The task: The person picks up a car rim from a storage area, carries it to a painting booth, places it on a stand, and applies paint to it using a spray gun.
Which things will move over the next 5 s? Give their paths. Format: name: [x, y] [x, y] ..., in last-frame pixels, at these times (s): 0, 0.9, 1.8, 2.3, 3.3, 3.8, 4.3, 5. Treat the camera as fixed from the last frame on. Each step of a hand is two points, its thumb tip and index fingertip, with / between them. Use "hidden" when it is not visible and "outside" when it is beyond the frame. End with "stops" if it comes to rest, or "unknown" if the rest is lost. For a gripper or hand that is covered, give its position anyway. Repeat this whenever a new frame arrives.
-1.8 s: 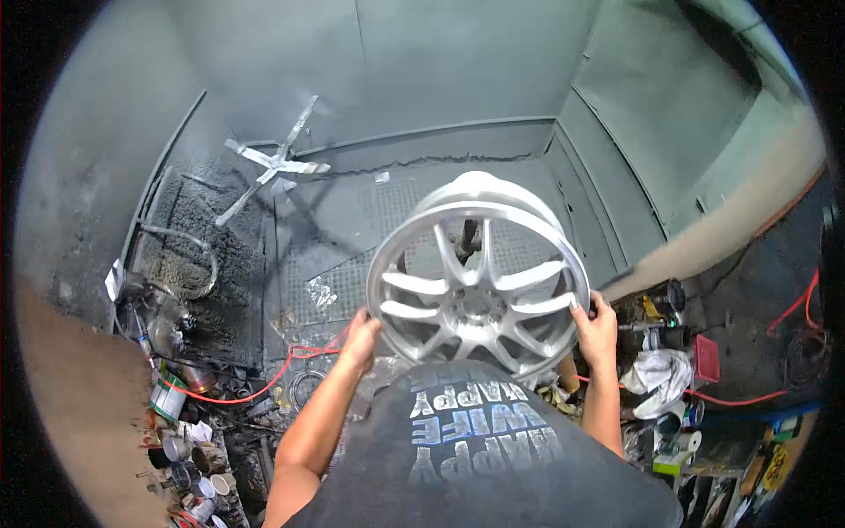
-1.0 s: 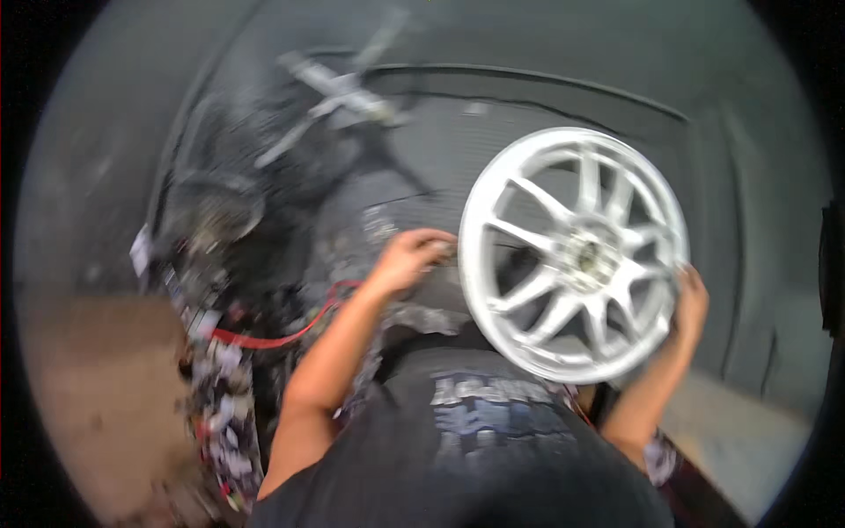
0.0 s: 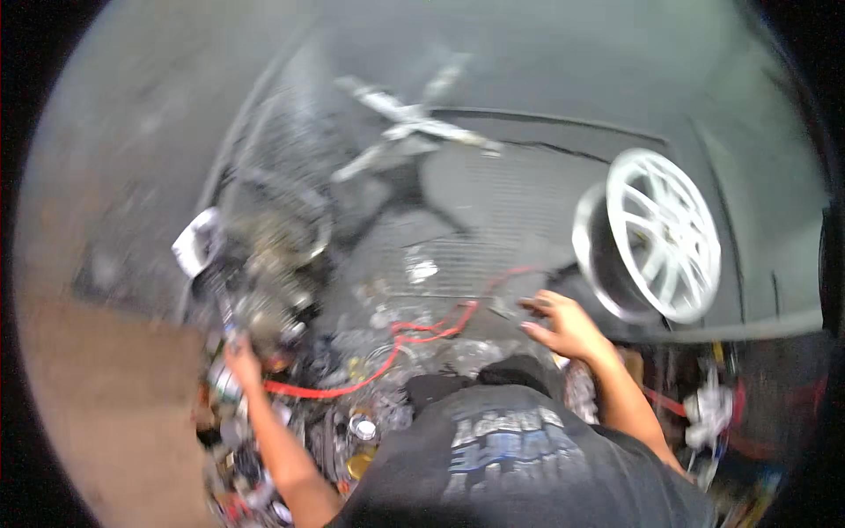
spray gun with dark cup and paper strainer: [215, 280] [636, 404] [677, 445] [729, 424] [698, 415] hidden hidden hidden
red air hose: [370, 376] [508, 379] [513, 365] [563, 376] [504, 398] [494, 426] [444, 411] [464, 416]
left hand: [243, 335]/[233, 337] [546, 421]/[546, 405] [589, 417]/[590, 414] [600, 399]/[598, 392] [547, 451]/[538, 440] [489, 485]/[480, 480] [450, 493]/[448, 490] [474, 482]/[469, 479]
right hand: [528, 330]/[526, 306] [601, 381]/[608, 374] [646, 418]/[648, 417] [706, 410]/[707, 410] [702, 412]/[707, 417] [592, 404]/[586, 394] [462, 420]/[456, 410] [425, 448]/[415, 432]

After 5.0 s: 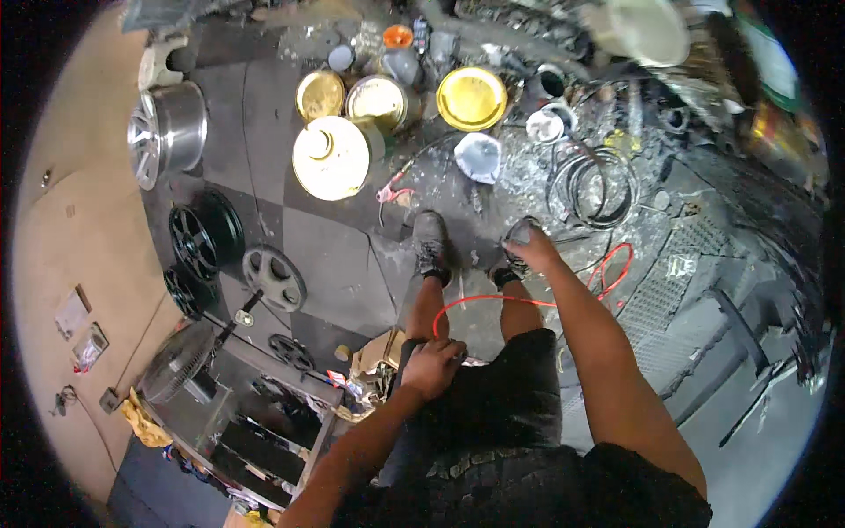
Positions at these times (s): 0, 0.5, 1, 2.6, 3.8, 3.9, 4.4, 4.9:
spray gun with pale grey cup and paper strainer: [478, 178] [477, 167] [547, 235] [711, 525] outside outside outside outside
red air hose: [528, 301] [472, 291] [501, 309] [582, 513] outside outside outside outside
left hand: [459, 361]/[461, 347] [449, 372]/[450, 355] [452, 354]/[456, 334] [623, 502]/[620, 496] outside outside outside outside
right hand: [504, 246]/[525, 222] [464, 162]/[481, 157] [525, 231]/[526, 235] [710, 498]/[718, 486] outside outside outside outside

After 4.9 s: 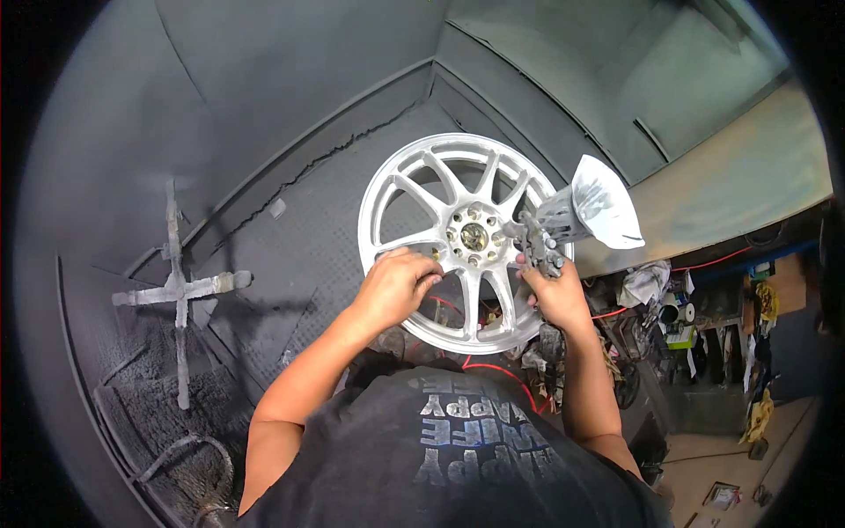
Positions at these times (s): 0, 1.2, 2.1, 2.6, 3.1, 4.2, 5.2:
spray gun with pale grey cup and paper strainer: [548, 231] [600, 297] [492, 318] [556, 259] [580, 305] [555, 271] [552, 272]
red air hose: [512, 376] [589, 388] [562, 366] [543, 350] [533, 348] [531, 353] [525, 342]
left hand: [434, 282]/[437, 270] [464, 324]/[439, 274] [418, 366]/[434, 343] [395, 255]/[396, 236] [420, 255]/[420, 230] [441, 277]/[447, 247] [467, 257]/[476, 257]
right hand: [527, 271]/[523, 262] [592, 332]/[586, 318] [514, 364]/[499, 360] [541, 299]/[534, 289] [562, 342]/[555, 321] [539, 307]/[531, 293] [534, 307]/[526, 295]

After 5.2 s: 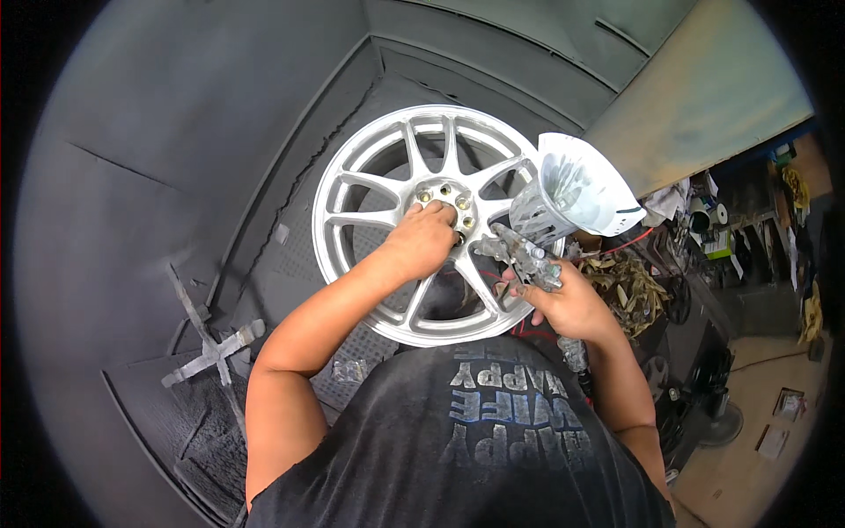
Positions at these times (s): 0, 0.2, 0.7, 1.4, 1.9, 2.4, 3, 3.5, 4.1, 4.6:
spray gun with pale grey cup and paper strainer: [535, 240] [535, 243] [521, 244] [537, 223] [532, 225] [527, 227] [520, 224] [506, 201] [487, 184] [491, 188]
red air hose: [522, 330] [521, 330] [531, 332] [533, 333] [532, 338] hidden hidden [536, 327] [568, 352] [564, 353]
left hand: [442, 246]/[455, 240] [440, 246]/[457, 241] [401, 207]/[419, 203] [416, 252]/[423, 235] [427, 207]/[429, 194] [426, 203]/[430, 195] [429, 193]/[435, 189] [414, 194]/[431, 183] [418, 204]/[431, 193] [423, 194]/[429, 188]
right hand: [523, 289]/[512, 274] [524, 291]/[511, 273] [515, 292]/[505, 280] [528, 270]/[519, 260] [514, 274]/[505, 262] [510, 276]/[499, 258] [504, 272]/[494, 256] [496, 248]/[489, 236] [482, 226]/[474, 213] [485, 233]/[477, 215]

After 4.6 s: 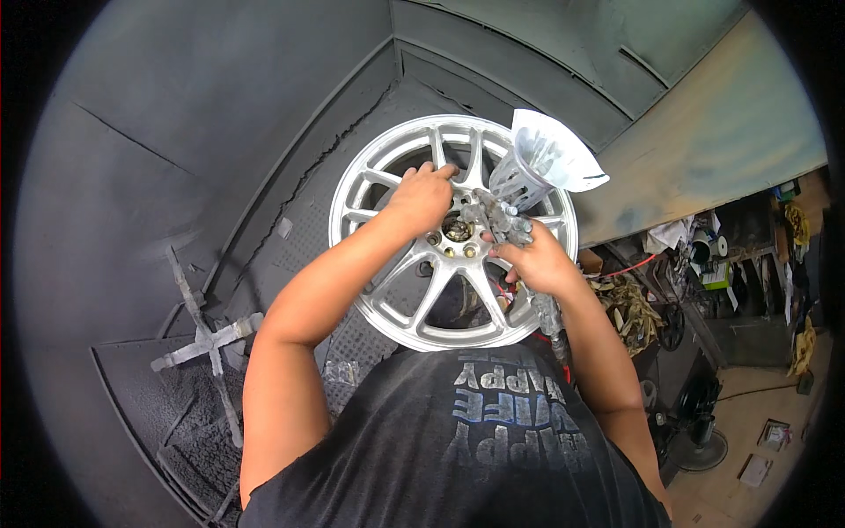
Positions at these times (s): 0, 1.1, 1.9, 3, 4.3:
spray gun with pale grey cup and paper strainer: [507, 205] [468, 212] [574, 308] [579, 401] [616, 407]
red air hose: [565, 370] [566, 373] [554, 367] [542, 433] [563, 451]
left hand: [437, 204]/[443, 198] [386, 176]/[382, 149] [424, 323]/[442, 287] [553, 389]/[551, 392] [518, 414]/[516, 417]
right hand: [497, 248]/[491, 229] [466, 265]/[455, 246] [565, 361]/[556, 345] [562, 427]/[559, 417] [588, 438]/[587, 417]

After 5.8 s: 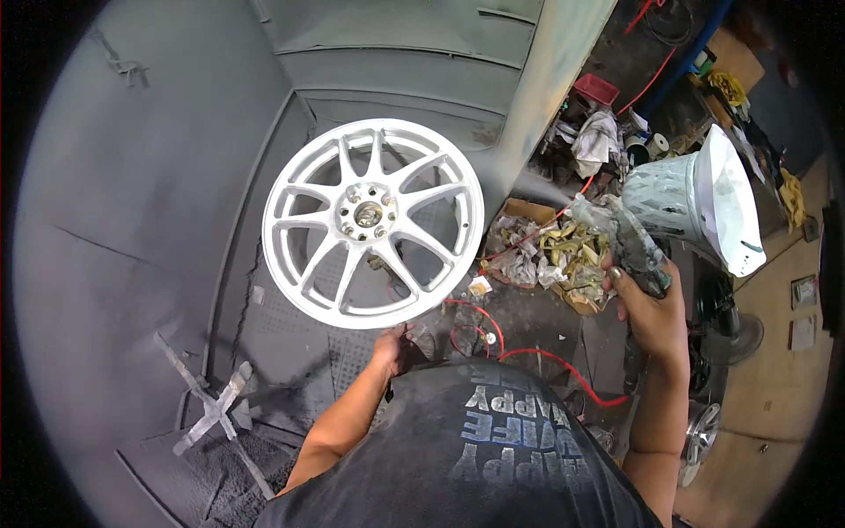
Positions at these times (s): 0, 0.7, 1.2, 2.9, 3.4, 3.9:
white ten-spoke car rim: [371, 219] [369, 222] [365, 227] [354, 231] stops
spray gun with pale grey cup and paper strainer: [640, 227] [613, 240] [605, 257] [572, 285] [585, 262] [566, 308]
red air hose: [541, 354] [536, 353] [527, 363] [510, 376] [511, 367] [505, 386]
left hand: [403, 322]/[406, 321] [332, 318]/[334, 314] [379, 331]/[392, 329] [310, 317]/[318, 310] [351, 330]/[363, 336] [320, 319]/[328, 314]
right hand: [613, 277]/[617, 256] [591, 294]/[600, 273] [576, 317]/[579, 298] [544, 349]/[549, 324] [557, 315]/[572, 283] [541, 368]/[535, 352]

